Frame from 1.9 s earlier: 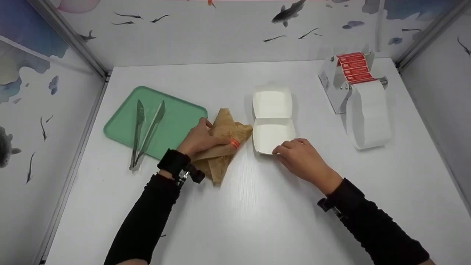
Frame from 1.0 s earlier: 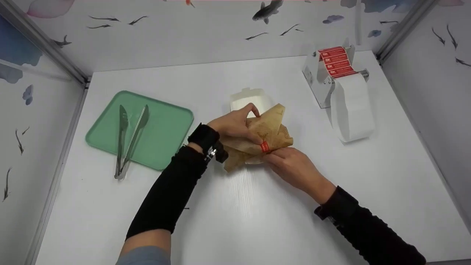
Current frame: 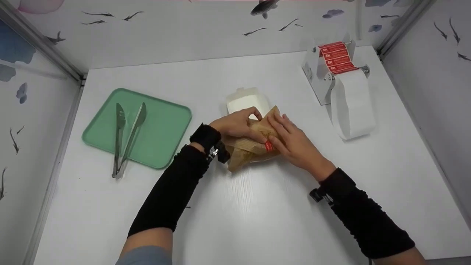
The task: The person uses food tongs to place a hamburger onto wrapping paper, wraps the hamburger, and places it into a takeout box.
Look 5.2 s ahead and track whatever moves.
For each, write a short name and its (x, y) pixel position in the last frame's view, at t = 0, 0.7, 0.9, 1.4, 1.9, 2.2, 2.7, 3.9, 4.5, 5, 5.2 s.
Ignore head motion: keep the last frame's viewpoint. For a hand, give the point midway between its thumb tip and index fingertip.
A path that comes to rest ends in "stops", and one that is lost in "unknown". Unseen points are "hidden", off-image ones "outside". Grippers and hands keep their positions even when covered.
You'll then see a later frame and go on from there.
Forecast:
left hand: (268, 132) (266, 146) (264, 148) (263, 146) (264, 145) (265, 147) (266, 146) (239, 160) (253, 157) stops
right hand: (273, 127) (276, 130) (280, 116) (277, 125) (284, 135) (283, 145) (274, 130) (262, 138) (261, 139) unknown

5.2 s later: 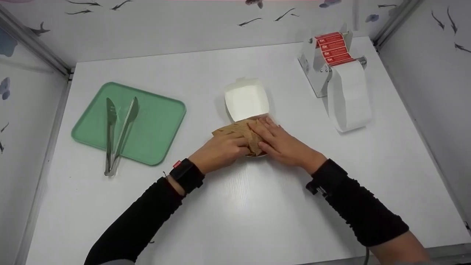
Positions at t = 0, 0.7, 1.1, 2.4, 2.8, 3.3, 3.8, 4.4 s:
hamburger wrapped in brown paper: (247, 135) (249, 137) (250, 137) (256, 138) stops
left hand: (250, 152) (240, 140) (236, 137) (246, 146) (244, 143) (247, 143) stops
right hand: (258, 134) (255, 136) (256, 137) (254, 133) (251, 137) (250, 139) (253, 133) (261, 137)

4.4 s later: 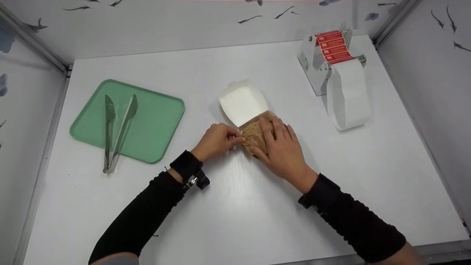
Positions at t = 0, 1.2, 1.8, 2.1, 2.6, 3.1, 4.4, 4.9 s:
hamburger wrapped in brown paper: (258, 135) (262, 132) (263, 133) (261, 133) (259, 135) (256, 137) (254, 138) (242, 132)
clamshell takeout burger box: (251, 119) (249, 118) (250, 118) (249, 118) (252, 117) (256, 118) (254, 119) (240, 114)
left hand: (247, 144) (249, 149) (250, 148) (250, 148) (245, 139) (239, 134) (240, 145) (231, 140)
right hand: (260, 134) (272, 137) (275, 123) (270, 122) (269, 129) (266, 137) (274, 144) (261, 124)

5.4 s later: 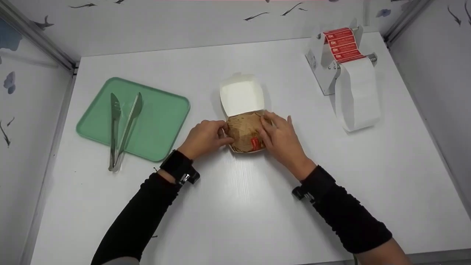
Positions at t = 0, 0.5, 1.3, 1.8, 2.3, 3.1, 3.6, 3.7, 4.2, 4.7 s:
hamburger wrapped in brown paper: (247, 132) (247, 133) (247, 131) (247, 132) (248, 132) (249, 133) (250, 133) (252, 133) (257, 133) (257, 133)
left hand: (234, 140) (234, 140) (238, 140) (240, 131) (240, 131) (241, 131) (246, 132) (252, 134) (258, 139) (258, 138)
right hand: (263, 124) (262, 124) (262, 123) (263, 125) (262, 125) (249, 126) (258, 129) (259, 128) (279, 91) (271, 88)

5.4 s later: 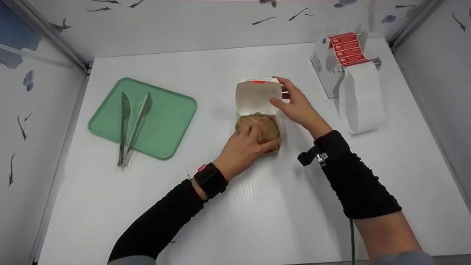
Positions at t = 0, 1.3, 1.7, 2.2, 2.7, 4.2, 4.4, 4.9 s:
hamburger wrapped in brown paper: (259, 131) (259, 138) (260, 145) hidden hidden hidden hidden hidden
clamshell takeout burger box: (258, 115) (259, 125) (259, 127) (259, 127) (260, 125) (259, 124) stops
left hand: (274, 144) (252, 152) (249, 151) (247, 147) (244, 139) (248, 133) stops
right hand: (274, 91) (274, 116) (272, 129) (268, 139) (267, 137) stops

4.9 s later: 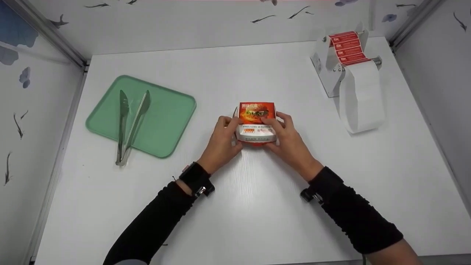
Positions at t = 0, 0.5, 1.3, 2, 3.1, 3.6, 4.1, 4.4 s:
left hand: (245, 133) (249, 131) (247, 128) (247, 133) (244, 127) (246, 122) (247, 122) (241, 118)
right hand: (266, 134) (266, 134) (269, 134) (266, 134) (266, 134) (265, 133) (259, 140) (255, 135)

